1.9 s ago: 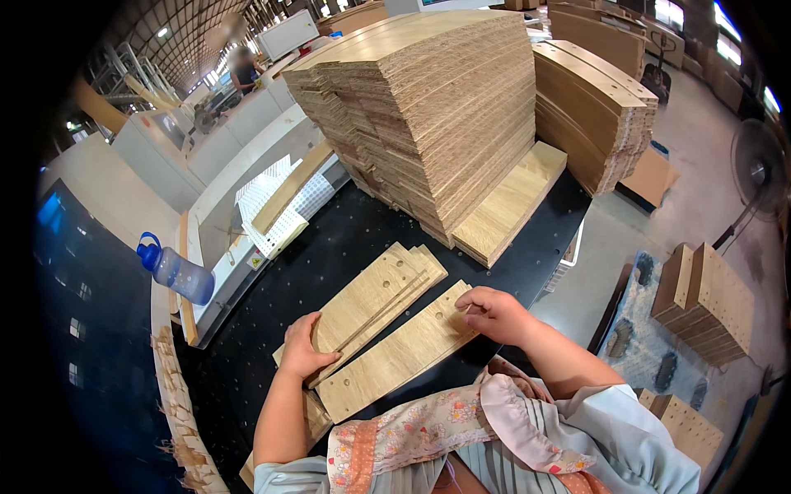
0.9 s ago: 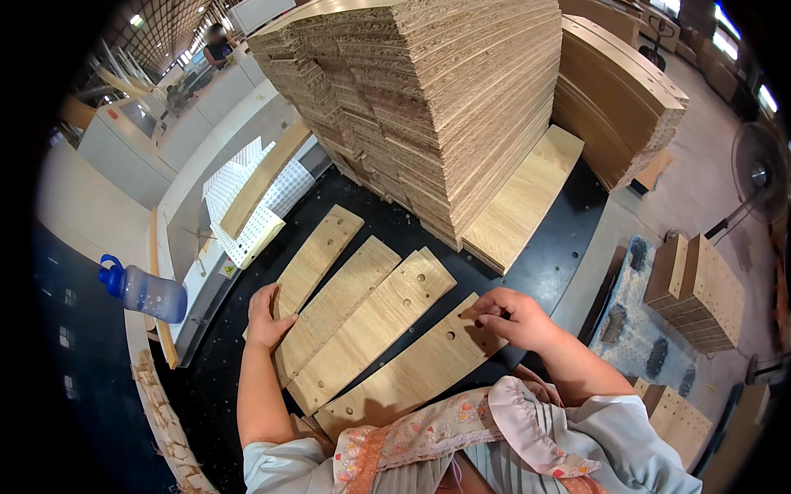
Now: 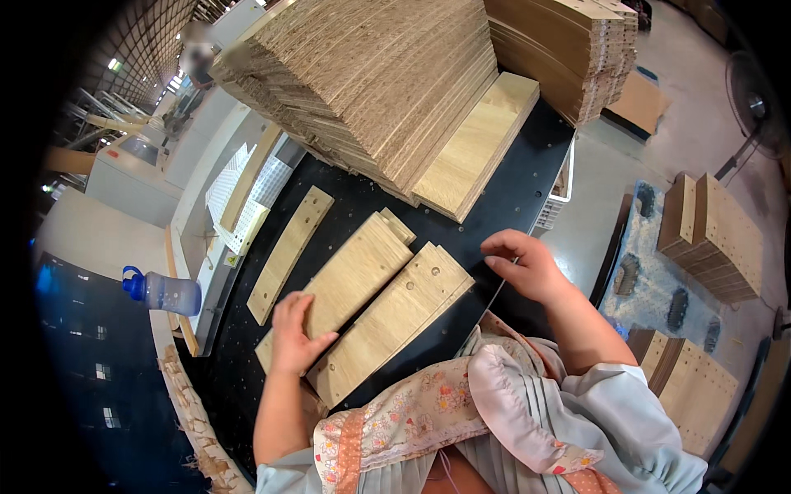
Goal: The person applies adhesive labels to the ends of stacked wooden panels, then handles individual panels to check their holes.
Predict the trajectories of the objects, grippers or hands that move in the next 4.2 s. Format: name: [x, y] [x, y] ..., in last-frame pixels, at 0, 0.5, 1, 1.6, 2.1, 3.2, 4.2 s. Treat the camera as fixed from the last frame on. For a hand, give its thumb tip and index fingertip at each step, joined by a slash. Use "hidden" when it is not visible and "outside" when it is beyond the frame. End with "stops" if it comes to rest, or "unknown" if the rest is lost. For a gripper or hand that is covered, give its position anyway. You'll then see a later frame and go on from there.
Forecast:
stack of drilled wooden panels: [395, 321] [395, 321] [395, 321] [395, 321] [388, 335] [392, 333] [267, 295]
drilled wooden panel: [336, 288] [342, 274] [333, 313] [402, 329] [399, 329] hidden hidden
left hand: [333, 337]/[309, 298] [346, 345]/[317, 307] [309, 357]/[326, 325] [339, 343]/[344, 330] [416, 382]/[389, 331] [376, 378]/[385, 334] [289, 396]/[243, 373]
right hand: [489, 262]/[485, 251] [429, 330]/[416, 317] [431, 297]/[421, 272] [439, 270]/[443, 263] [446, 256]/[447, 260] [394, 347]/[380, 338] [326, 355]/[309, 309]

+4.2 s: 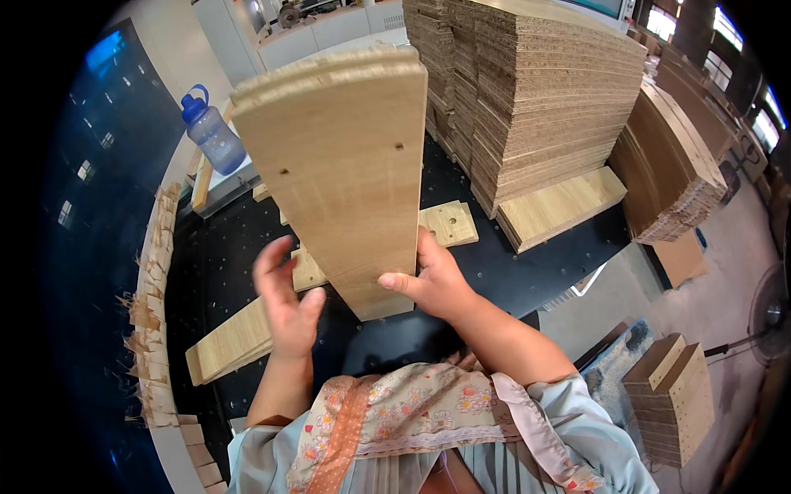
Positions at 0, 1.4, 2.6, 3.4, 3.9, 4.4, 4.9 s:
stack of drilled wooden panels: [352, 198] [380, 181] [404, 159] [538, 147] [433, 232] [423, 182] [481, 193]
left hand: [317, 296]/[278, 247] [379, 242]/[370, 207] [437, 266]/[413, 215] [431, 266]/[413, 232] [396, 241]/[407, 238] [332, 195]/[316, 159] [470, 268]/[455, 230]
right hand: [376, 281]/[384, 234] [412, 264]/[422, 234] [433, 265]/[427, 247] [478, 262]/[472, 244] [458, 329]/[477, 246] [434, 274]/[441, 232] [475, 278]/[489, 238]

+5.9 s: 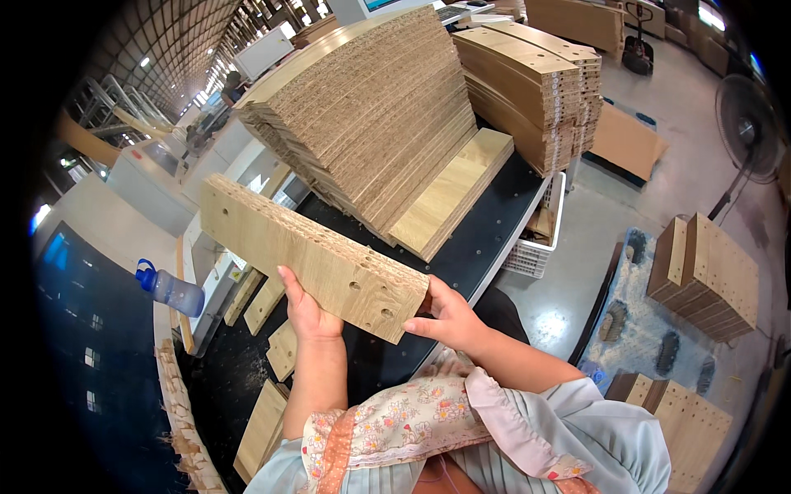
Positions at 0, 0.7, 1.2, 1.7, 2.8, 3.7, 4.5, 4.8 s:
stack of drilled wooden panels: [315, 257] [331, 296] [325, 308] [317, 293] [307, 287] [310, 299] [387, 165] [520, 116]
left hand: [279, 267]/[304, 245] [300, 292]/[327, 278] [300, 305]/[326, 288] [259, 332]/[269, 314] [292, 320]/[293, 299] [342, 336]/[327, 308] [400, 204]/[403, 191] [522, 122]/[522, 127]
right hand: [405, 326]/[402, 285] [357, 292]/[354, 299] [318, 293]/[330, 302] [379, 314]/[365, 302] [371, 312]/[365, 303] [388, 335]/[377, 304] [478, 302]/[478, 252] [576, 228]/[583, 197]

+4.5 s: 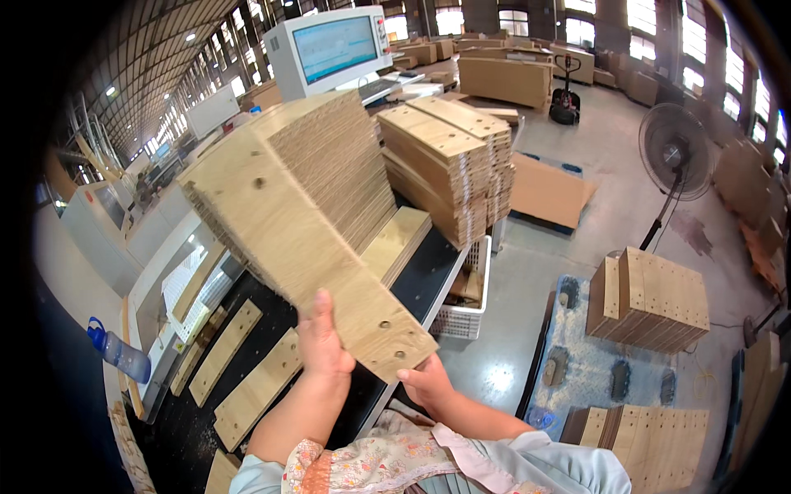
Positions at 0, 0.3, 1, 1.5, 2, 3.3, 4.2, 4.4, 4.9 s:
stack of drilled wooden panels: [309, 253] [428, 200] [458, 93] [455, 105] stops
drilled wooden panel: [224, 351] [224, 351] [224, 351] [224, 351] [224, 351] [224, 351] [234, 351] [242, 353] [248, 364]
left hand: [318, 293]/[323, 278] [425, 209]/[429, 210] [413, 356]/[427, 333] [413, 358]/[426, 334] [414, 355]/[428, 334] [411, 361]/[422, 334] [205, 408]/[197, 399] [203, 402]/[199, 397] [197, 413]/[194, 403]
right hand: [398, 374]/[396, 329] [481, 300]/[490, 268] [494, 100]/[495, 105] [494, 103]/[490, 116] [499, 106]/[516, 132] [467, 117]/[506, 86] [278, 354]/[272, 332] [272, 318]/[274, 299] [269, 316]/[268, 300]

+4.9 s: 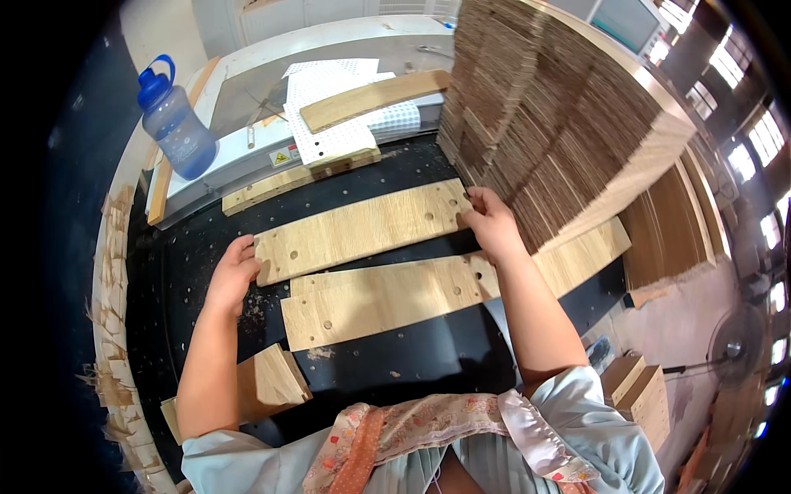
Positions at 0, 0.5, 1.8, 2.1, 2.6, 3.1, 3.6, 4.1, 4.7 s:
stack of drilled wooden panels: [389, 298] [389, 298] [399, 298] [386, 277] [401, 299] [444, 332] [332, 220] [349, 293] [338, 288]
drilled wooden panel: [363, 230] [404, 298] hidden hidden hidden hidden hidden hidden hidden
left hand: [259, 261]/[255, 239] [288, 315]/[279, 289] [368, 346]/[381, 293] [337, 301]/[352, 277] [322, 305]/[332, 279] [348, 313]/[354, 279] [304, 245]/[289, 203] [288, 245]/[309, 235] [300, 262]/[310, 248]
right hand: [464, 213]/[468, 192] [487, 280]/[497, 256] [476, 301]/[487, 271] [472, 298]/[494, 267] [466, 328]/[484, 284] [519, 366]/[558, 315] [480, 295]/[452, 265] [482, 321]/[435, 310] [431, 330]/[420, 302]

